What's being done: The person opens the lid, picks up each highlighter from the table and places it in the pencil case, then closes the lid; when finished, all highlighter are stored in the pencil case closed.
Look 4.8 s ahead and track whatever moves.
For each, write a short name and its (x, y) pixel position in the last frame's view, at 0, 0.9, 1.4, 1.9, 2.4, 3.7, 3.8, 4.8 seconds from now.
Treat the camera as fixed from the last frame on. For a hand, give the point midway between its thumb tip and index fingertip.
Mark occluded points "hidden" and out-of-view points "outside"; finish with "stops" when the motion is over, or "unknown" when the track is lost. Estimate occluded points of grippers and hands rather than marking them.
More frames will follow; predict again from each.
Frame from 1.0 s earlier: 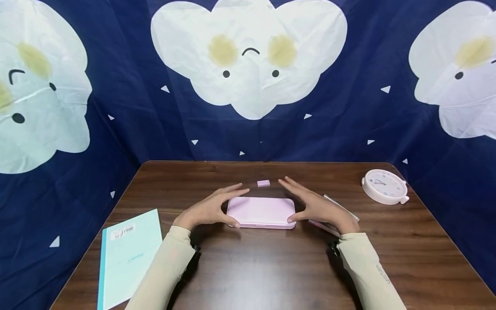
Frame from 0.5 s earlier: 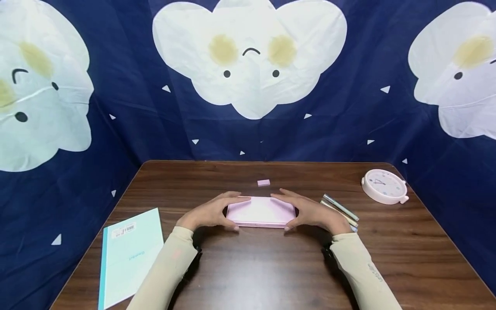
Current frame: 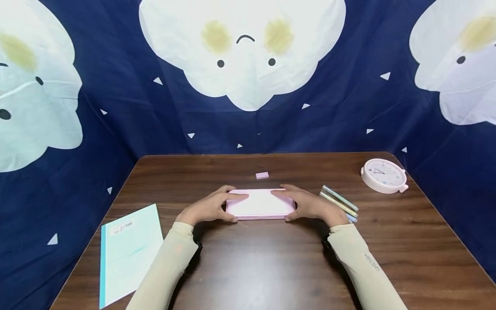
left hand: (236, 209) (235, 210) (235, 209) (235, 209) (234, 207) (231, 205) (231, 204) (225, 194)
right hand: (273, 207) (272, 207) (273, 207) (273, 207) (275, 204) (279, 188) (280, 186) (286, 179)

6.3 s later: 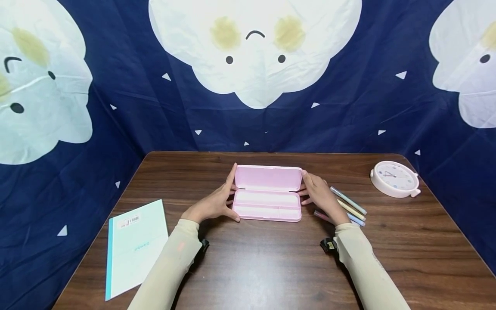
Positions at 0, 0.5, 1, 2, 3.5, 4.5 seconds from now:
green highlighter: (349, 201) (349, 201) (349, 201) (349, 201) (334, 193) (295, 196)
right hand: (293, 175) (295, 172) (322, 182) (353, 207) (343, 199) (300, 198)

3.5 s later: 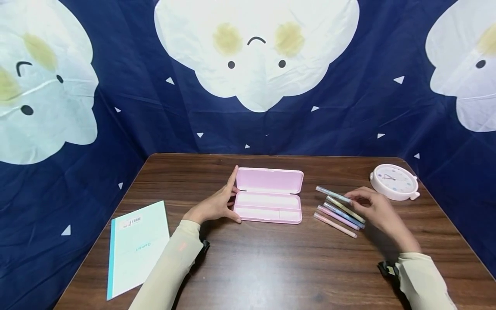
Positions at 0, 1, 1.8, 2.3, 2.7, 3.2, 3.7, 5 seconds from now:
green highlighter: (334, 195) (295, 197) (256, 197) (255, 199) (256, 202) (260, 204) stops
right hand: (343, 201) (300, 200) (262, 199) (260, 201) (260, 203) (260, 199) (278, 198) (351, 209)

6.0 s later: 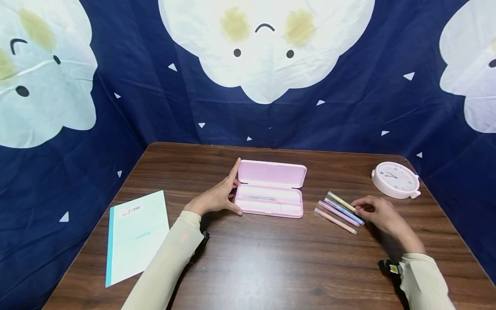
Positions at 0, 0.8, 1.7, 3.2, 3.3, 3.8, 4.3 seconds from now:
yellow highlighter: (343, 202) (329, 193) (283, 190) (258, 193) (258, 193) (264, 193) (264, 193)
right hand: (350, 210) (336, 200) (292, 193) (259, 194) (259, 194) (262, 189) (283, 190)

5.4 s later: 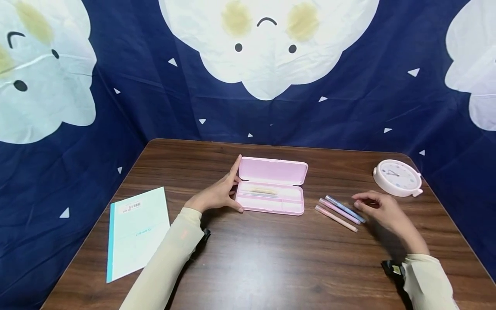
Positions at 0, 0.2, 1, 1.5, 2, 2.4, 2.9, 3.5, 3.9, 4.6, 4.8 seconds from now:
blue highlighter: (345, 208) (345, 208) (345, 209) (343, 205) (340, 201) (324, 196) (302, 193) (271, 190) (259, 190) stops
right hand: (349, 203) (350, 204) (347, 211) (347, 211) (345, 208) (331, 202) (304, 196) (275, 193) (262, 192) stops

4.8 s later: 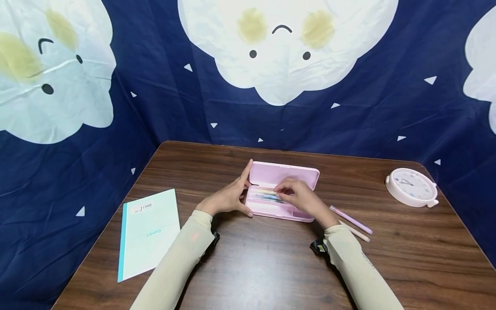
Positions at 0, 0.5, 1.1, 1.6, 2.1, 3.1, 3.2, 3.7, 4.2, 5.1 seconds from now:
purple-pink highlighter: (351, 220) (351, 220) (351, 220) (351, 220) (351, 220) (350, 217) (350, 217) (348, 212) (328, 207) (272, 195)
right hand: (270, 195) (276, 196) (317, 203) (337, 213) (357, 221) (356, 226) (356, 226) (353, 220) (332, 211) (281, 199)

